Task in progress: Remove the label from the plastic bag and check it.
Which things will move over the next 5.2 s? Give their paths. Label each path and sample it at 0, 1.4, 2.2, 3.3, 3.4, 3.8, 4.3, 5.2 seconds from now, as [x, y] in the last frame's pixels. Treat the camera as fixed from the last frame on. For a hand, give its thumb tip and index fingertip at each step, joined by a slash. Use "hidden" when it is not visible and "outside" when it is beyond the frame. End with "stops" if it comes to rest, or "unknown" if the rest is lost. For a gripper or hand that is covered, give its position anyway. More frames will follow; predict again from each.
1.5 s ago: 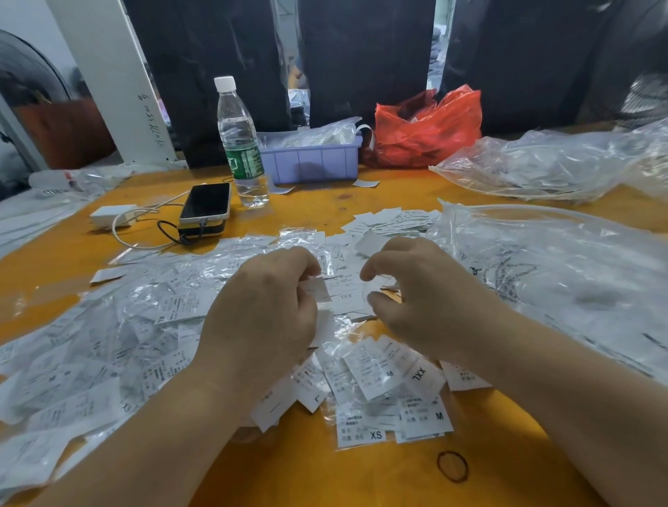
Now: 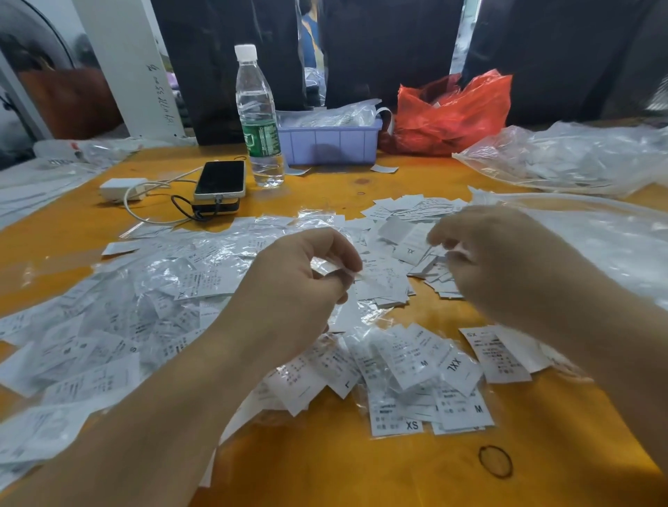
white M size label: [336, 274] [399, 326] [398, 330] [362, 284] [366, 293] [368, 278] [393, 309] [355, 237]
small transparent plastic bag: hidden hidden [487, 257] [413, 256] [398, 249] [399, 243] [399, 246] [395, 269]
left hand: [342, 274]/[365, 271] [378, 303]/[405, 311] [369, 302]/[408, 304] [374, 256]/[373, 266] [378, 256]/[371, 270] [381, 234]/[371, 254] [396, 268]/[400, 287] [345, 247]/[344, 193]
right hand: [450, 249]/[420, 233] [543, 277]/[506, 262] [471, 247]/[448, 190] [385, 220]/[369, 233] [373, 269]/[363, 272] [393, 273]/[389, 286] [414, 253]/[410, 259] [394, 280]/[399, 276]

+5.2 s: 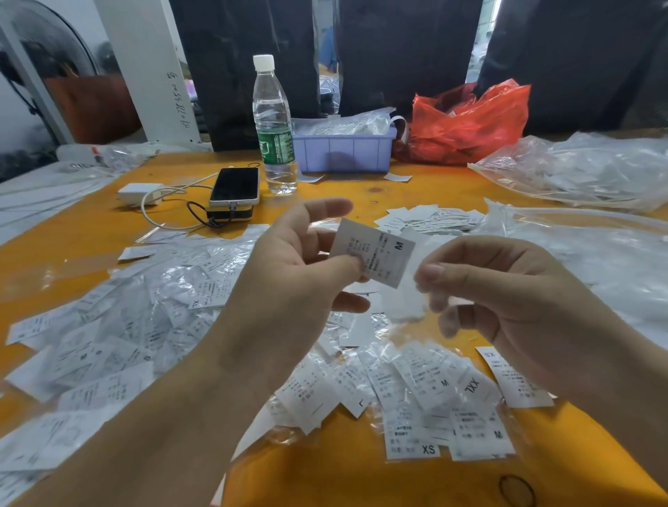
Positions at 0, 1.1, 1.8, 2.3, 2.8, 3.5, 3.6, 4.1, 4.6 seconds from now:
white M size label: [373, 252] [375, 261] [388, 285] [388, 276] [397, 268] [413, 276] [421, 283] [446, 306] [436, 324]
small transparent plastic bag: [414, 287] [409, 311] [423, 313] [426, 314] [424, 306] [430, 305] [430, 301] [447, 312] [440, 332]
left hand: [362, 261]/[363, 207] [368, 256]/[396, 257] [385, 275]/[413, 274] [403, 275]/[397, 245] [389, 256]/[401, 244] [390, 253]/[405, 254] [396, 257]/[413, 262] [419, 293]/[430, 289] [397, 282]/[426, 272]
right hand: [414, 298]/[418, 293] [413, 308]/[413, 325] [421, 292]/[409, 306] [416, 290]/[404, 304] [418, 282]/[407, 302] [424, 286]/[416, 304] [419, 287]/[415, 304] [428, 278]/[416, 300] [420, 294]/[419, 312]

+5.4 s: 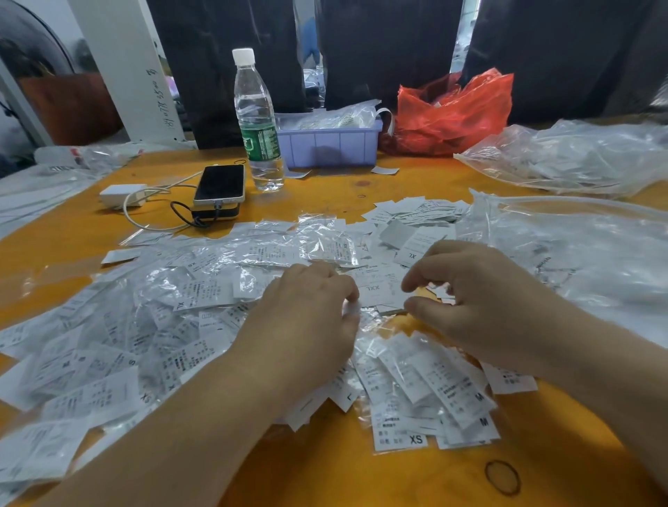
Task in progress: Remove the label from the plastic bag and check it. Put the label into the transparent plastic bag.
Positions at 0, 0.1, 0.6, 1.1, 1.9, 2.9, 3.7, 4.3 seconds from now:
white XXL size label: hidden hidden [377, 286] [375, 296] [386, 278] [390, 295] [422, 309] [430, 308]
left hand: [361, 294]/[365, 285] [361, 294]/[368, 288] [356, 287]/[367, 283] [367, 286]/[370, 288] [377, 283]/[382, 280] [388, 289]/[390, 261] [448, 335]/[454, 308] [469, 326]/[463, 298]
right hand: [398, 295]/[395, 289] [389, 295]/[382, 276] [395, 289]/[389, 302] [386, 294]/[385, 304] [412, 255]/[392, 269] [408, 266]/[402, 237] [580, 298]/[548, 290] [539, 285]/[502, 250]

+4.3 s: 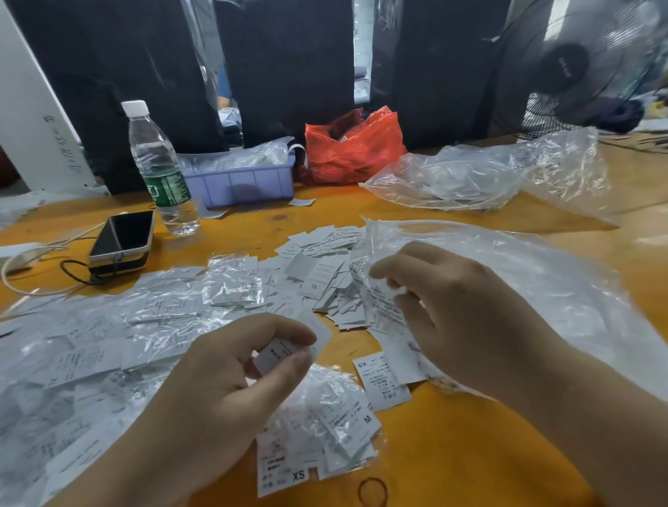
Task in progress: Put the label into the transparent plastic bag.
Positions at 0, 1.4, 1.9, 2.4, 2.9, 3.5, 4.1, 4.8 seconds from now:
white XXL size label: [290, 347] [233, 325] [209, 329] [222, 329] [213, 333] [209, 298] [218, 302] [226, 299]
small transparent plastic bag: [384, 287] [261, 286] [258, 331] [258, 291] [259, 296] [284, 266] [298, 255] [294, 263]
left hand: [324, 359]/[322, 331] [233, 312]/[264, 298] [261, 313]/[254, 329] [260, 330]/[273, 323] [259, 318]/[261, 334] [224, 300]/[221, 262] [226, 307]/[222, 264] [236, 308]/[233, 270]
right hand: [403, 304]/[367, 278] [263, 301]/[266, 337] [239, 316]/[250, 368] [245, 334]/[266, 338] [263, 320]/[266, 340] [278, 273]/[301, 306] [290, 261]/[307, 293] [282, 269]/[292, 303]

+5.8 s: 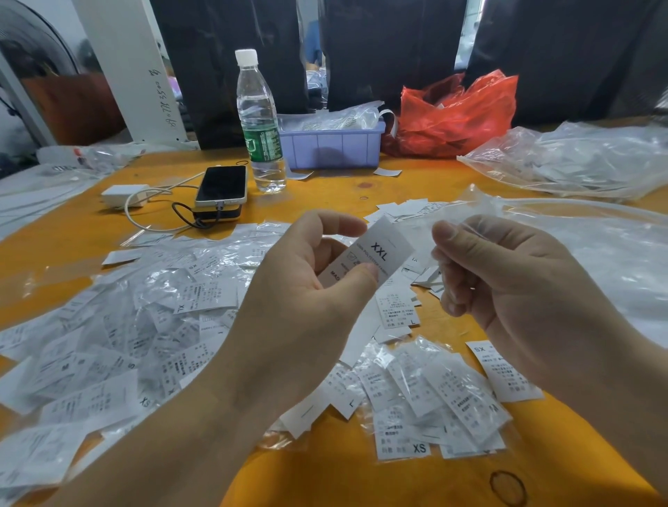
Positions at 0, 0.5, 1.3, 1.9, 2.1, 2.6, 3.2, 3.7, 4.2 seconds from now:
white XXL size label: [365, 261] [377, 271] [372, 286] [371, 299] [369, 296] [376, 300] [372, 298] [377, 309] [380, 310]
small transparent plastic bag: [446, 225] [441, 227] [417, 254] [429, 234] [435, 226] [427, 231] [423, 236] [425, 254] [418, 249]
left hand: [382, 267]/[378, 229] [396, 279]/[394, 241] [377, 303]/[393, 268] [388, 281]/[397, 260] [383, 276]/[398, 266] [389, 264]/[402, 272] [383, 254]/[396, 265] [396, 271]/[403, 285] [397, 273]/[402, 290]
right hand: [439, 231]/[439, 267] [429, 251]/[431, 266] [409, 284]/[395, 283] [431, 256]/[427, 253] [431, 254]/[424, 256] [425, 258]/[414, 264] [414, 278]/[413, 267] [407, 293]/[407, 274] [412, 278]/[388, 288]

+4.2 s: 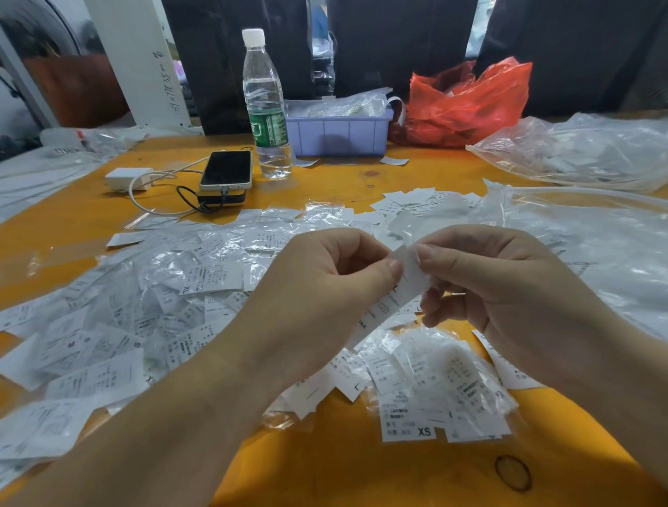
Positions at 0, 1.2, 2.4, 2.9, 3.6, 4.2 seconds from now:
white XXL size label: [389, 294] [387, 292] [394, 307] [394, 307] [394, 291] [391, 296]
left hand: [407, 257]/[412, 274] [401, 256]/[408, 272] [408, 280]/[422, 287] [408, 276]/[419, 283] [407, 274]/[413, 287] [402, 260]/[408, 267]
right hand: [424, 261]/[398, 271] [421, 265]/[412, 270] [428, 254]/[422, 242] [434, 253]/[424, 245] [415, 263]/[415, 251] [410, 277]/[414, 256]

